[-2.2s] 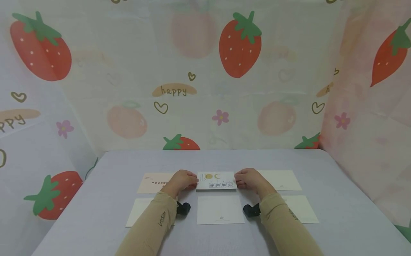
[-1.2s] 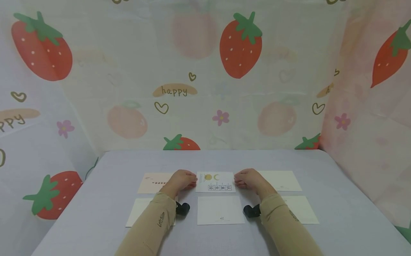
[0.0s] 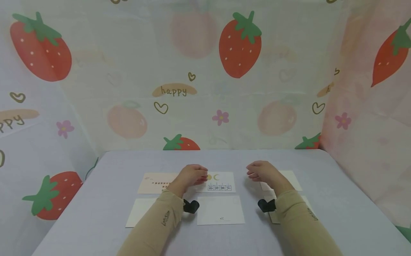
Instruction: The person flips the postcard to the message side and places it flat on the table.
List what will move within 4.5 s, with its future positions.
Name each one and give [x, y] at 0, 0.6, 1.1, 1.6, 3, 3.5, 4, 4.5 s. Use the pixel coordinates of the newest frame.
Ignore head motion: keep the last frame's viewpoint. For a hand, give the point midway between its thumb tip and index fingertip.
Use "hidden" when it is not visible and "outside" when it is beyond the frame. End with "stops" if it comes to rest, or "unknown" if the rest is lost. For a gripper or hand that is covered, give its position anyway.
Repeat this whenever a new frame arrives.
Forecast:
cream postcard with dark green stripe: [290, 178] [290, 178] [290, 178] [290, 178] [290, 178] [290, 178] [277, 177] [279, 178]
left hand: [205, 169] [216, 168] [225, 169] [234, 170] [250, 175] [253, 174] stops
right hand: [242, 165] [255, 163] [265, 163] [279, 166] [288, 173] stops

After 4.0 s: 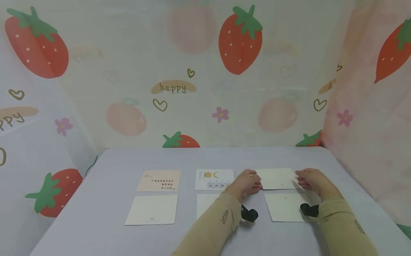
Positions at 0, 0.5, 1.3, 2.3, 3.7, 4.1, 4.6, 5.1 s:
right hand: [287, 171] [288, 171] [287, 172] [287, 174] [291, 173] [291, 172] [295, 167] [293, 168]

